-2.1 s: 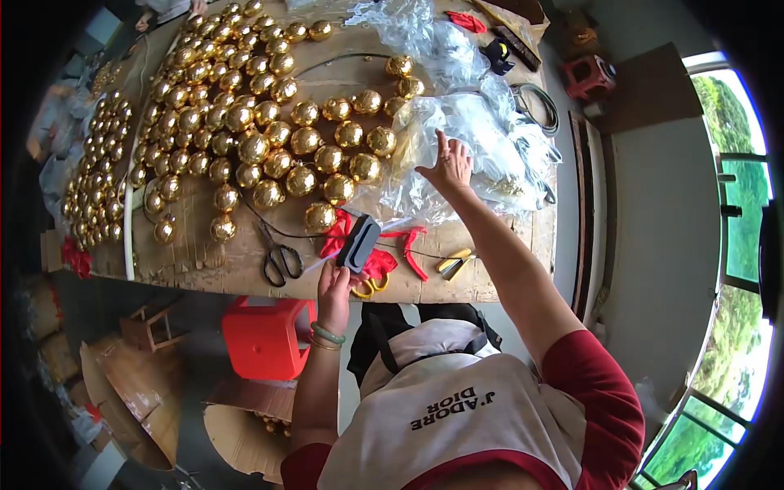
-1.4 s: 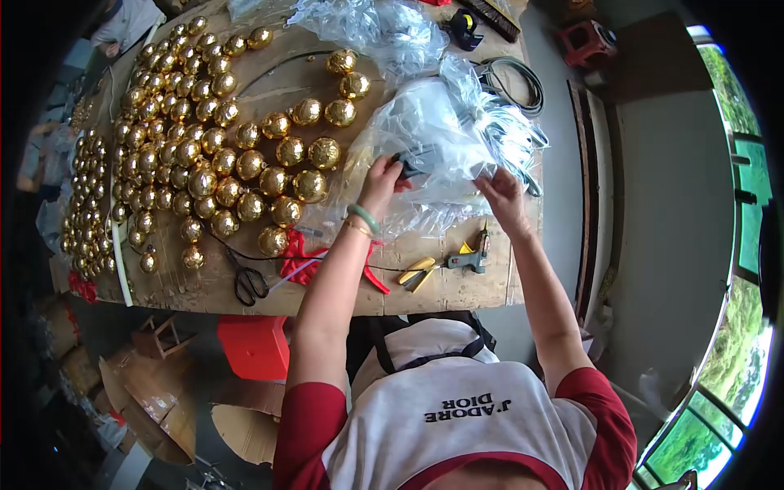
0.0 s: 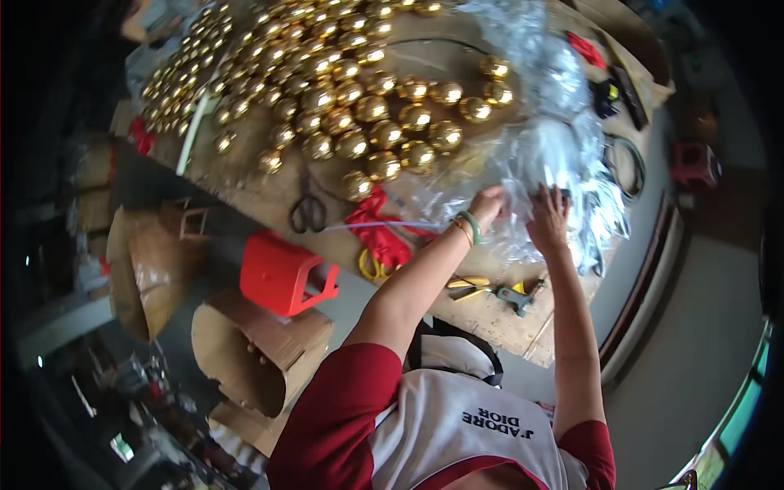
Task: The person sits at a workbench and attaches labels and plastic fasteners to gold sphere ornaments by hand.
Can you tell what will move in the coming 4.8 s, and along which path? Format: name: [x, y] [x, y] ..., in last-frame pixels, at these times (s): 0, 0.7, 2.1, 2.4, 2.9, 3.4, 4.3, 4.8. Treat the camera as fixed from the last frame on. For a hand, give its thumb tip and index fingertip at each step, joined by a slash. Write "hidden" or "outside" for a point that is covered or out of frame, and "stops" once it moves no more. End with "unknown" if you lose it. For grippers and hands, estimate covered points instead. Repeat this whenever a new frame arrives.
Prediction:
gold sphere ornament: hidden hidden hidden [314, 147] [333, 105] [337, 60] hidden hidden
gold sphere ornament: [356, 186] [356, 186] [356, 186] [356, 186] [363, 121] [385, 81] hidden hidden
gold sphere ornament: [270, 162] [270, 162] [270, 162] [270, 162] [270, 162] [270, 162] [274, 138] [312, 86]
gold sphere ornament: [282, 136] [282, 136] [282, 136] [282, 136] [282, 136] [282, 136] [297, 119] [342, 88]
left hand: [504, 200]/[513, 195] [173, 285]/[179, 265] [241, 231]/[251, 216] [298, 156]/[297, 157] [323, 99]/[326, 108] [333, 63]/[337, 64] [275, 145]/[260, 124] [312, 108]/[299, 70]
right hand: [532, 219]/[530, 192] [508, 266]/[518, 246] [368, 243]/[376, 223] [360, 181]/[371, 179] [353, 116]/[369, 117] [384, 81]/[384, 82] [294, 135]/[298, 106] [331, 104]/[352, 79]

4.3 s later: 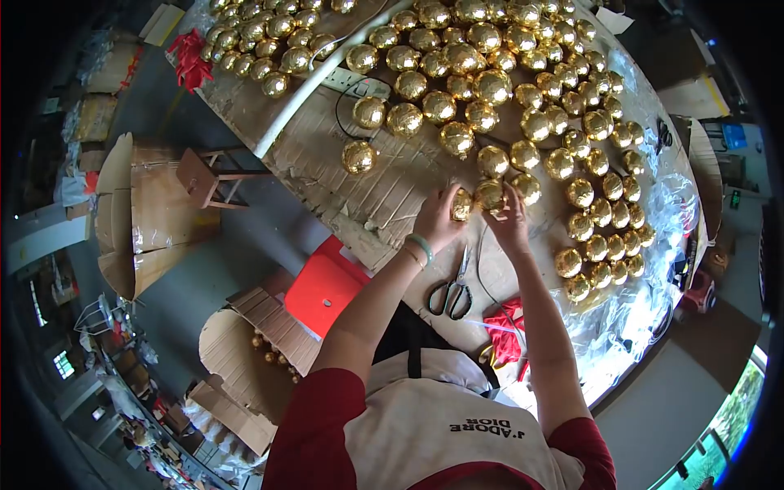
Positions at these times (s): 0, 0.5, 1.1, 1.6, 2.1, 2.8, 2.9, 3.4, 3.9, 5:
gold sphere ornament: [459, 205] [529, 171] hidden hidden hidden hidden hidden hidden hidden hidden
gold sphere ornament: [491, 194] [551, 192] hidden hidden hidden hidden hidden hidden hidden hidden
gold sphere ornament: [369, 113] [369, 113] [369, 111] [384, 116] [406, 114] [410, 112] [410, 113] [489, 79] [554, 95] hidden
gold sphere ornament: [457, 138] [457, 138] [456, 138] [463, 145] [524, 137] hidden hidden hidden hidden hidden
gold sphere ornament: [404, 120] [404, 120] [404, 120] [404, 120] [404, 120] [481, 142] [484, 141] [585, 124] hidden hidden
gold sphere ornament: [359, 157] [359, 157] [359, 157] [359, 157] [359, 157] [359, 157] [359, 157] [476, 127] [519, 121] hidden
left hand: [463, 220]/[458, 184] [521, 200]/[535, 150] [390, 132]/[360, 97] [393, 130]/[375, 107] [412, 137]/[397, 101] [415, 129]/[402, 93] [416, 129]/[402, 96] [500, 95]/[475, 61] [519, 128]/[507, 93] [447, 412]/[455, 405]
right hand: [483, 214]/[503, 182] [539, 208]/[568, 194] [447, 172]/[453, 134] [460, 157]/[472, 123] [518, 137]/[538, 118] [475, 156]/[468, 133] [480, 159]/[473, 134] [569, 137]/[589, 113] [520, 309]/[537, 291] [476, 431]/[490, 422]

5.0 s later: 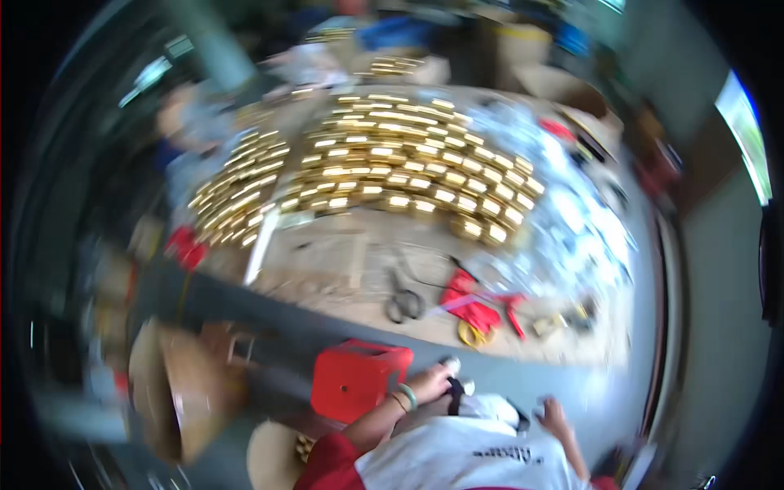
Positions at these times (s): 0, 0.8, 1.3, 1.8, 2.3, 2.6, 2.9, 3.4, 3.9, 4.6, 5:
left hand: [449, 383]/[453, 374] [597, 403]/[603, 395] [653, 387]/[656, 381] [686, 326]/[686, 320] [697, 251]/[694, 246] [680, 217]/[677, 213] [670, 163]/[667, 160] [664, 130]/[664, 132] [640, 113]/[637, 114] [616, 76]/[614, 78] [592, 59]/[591, 60]
right hand: [530, 416]/[538, 400] [584, 486]/[587, 483] [672, 404]/[675, 398] [682, 402]/[679, 403] [707, 290]/[705, 289] [705, 207]/[705, 205] [702, 216]/[701, 216] [688, 161]/[688, 162] [662, 112]/[662, 113] [621, 69]/[620, 70] [577, 42]/[573, 41]

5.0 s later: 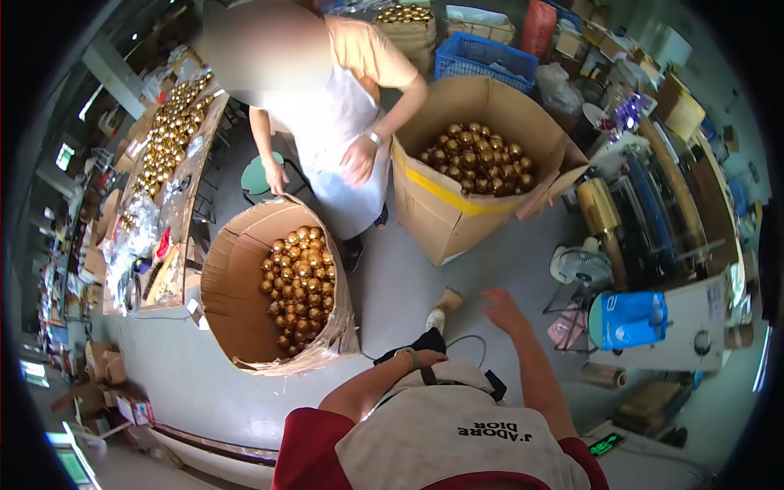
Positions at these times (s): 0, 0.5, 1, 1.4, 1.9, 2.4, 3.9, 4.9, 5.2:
cardboard box with yellow tape: [478, 159] [478, 159] [475, 150] [474, 152] [460, 154] [445, 138] hidden hidden hidden
large worn cardboard box: [279, 288] [279, 288] [279, 288] [279, 288] [279, 288] [277, 282] [247, 242] [249, 259] [249, 259]
green round stool: [260, 174] [260, 174] [260, 174] [260, 174] [260, 174] [260, 174] [260, 174] [260, 174] [242, 172]
left hand: [442, 363]/[448, 362] [470, 300]/[472, 299] [504, 272]/[502, 269] [489, 262]/[483, 264] [409, 248]/[406, 250] [334, 261]/[335, 266] [275, 145]/[277, 150] [260, 146]/[260, 148] [237, 155]/[237, 157]
right hand: [485, 310]/[487, 295] [496, 204]/[492, 176] [491, 199]/[487, 192] [488, 198]/[483, 192] [488, 202]/[482, 196] [474, 169]/[479, 169] [417, 93]/[424, 94] [307, 75]/[309, 75] [295, 74]/[297, 74]

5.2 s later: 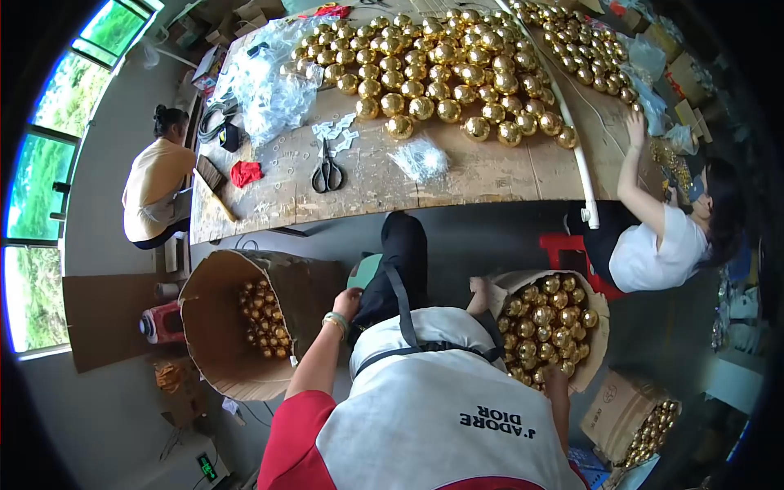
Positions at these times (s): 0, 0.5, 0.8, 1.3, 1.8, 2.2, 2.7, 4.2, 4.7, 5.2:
green round stool: [366, 274] [380, 285] [389, 292] [403, 303] hidden hidden hidden hidden hidden hidden
small white barcode label: hidden hidden hidden hidden hidden hidden hidden [353, 164] [363, 177] [405, 207]
thin clear plastic fastener: hidden hidden hidden hidden hidden hidden hidden [442, 179] [447, 181] [433, 209]
left hand: [357, 295]/[361, 289] [379, 233]/[384, 231] [396, 254]/[400, 254] [440, 286]/[448, 282] [412, 271]/[418, 266] [407, 254]/[412, 246] [341, 185]/[346, 181] [355, 167]/[354, 166] [365, 177]/[364, 184] [403, 204]/[408, 211]
right hand: [542, 374]/[544, 372] [433, 204]/[436, 187] [406, 159]/[408, 137] [415, 178]/[421, 163] [416, 176]/[422, 161] [417, 175]/[416, 157] [415, 174]/[413, 156] [441, 182]/[444, 180] [451, 182]/[454, 182] [435, 210]/[436, 211]

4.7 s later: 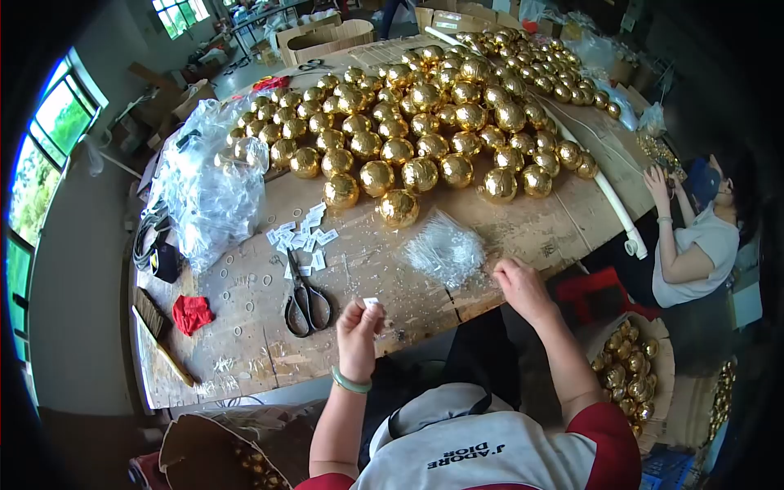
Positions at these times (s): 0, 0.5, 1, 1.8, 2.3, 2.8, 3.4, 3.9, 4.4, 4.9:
small white barcode label: [371, 304] [457, 337] [430, 341] [396, 319] [411, 319] hidden hidden [436, 186] [415, 218] [414, 253]
thin clear plastic fastener: [492, 272] [493, 323] [418, 325] [409, 319] [415, 316] [416, 325] [418, 283] [423, 195] [407, 231] [407, 269]
gold sphere ornament: [398, 208] [398, 208] [398, 208] [398, 208] [398, 208] [398, 208] [398, 208] [399, 207] [387, 226] [384, 300]
left hand: [375, 304]/[376, 315] [454, 333]/[463, 340] [426, 337]/[435, 345] [392, 320]/[389, 316] [407, 325]/[405, 324] [414, 325]/[414, 323] [416, 284]/[410, 283] [378, 215]/[379, 216] [385, 227]/[361, 222] [395, 324]/[373, 286]
right hand: [498, 272]/[503, 271] [496, 323]/[499, 324] [423, 322]/[415, 324] [415, 320]/[414, 315] [420, 316]/[421, 312] [418, 324]/[421, 319] [423, 285]/[416, 286] [424, 198]/[424, 200] [412, 235]/[411, 234] [413, 273]/[411, 268]

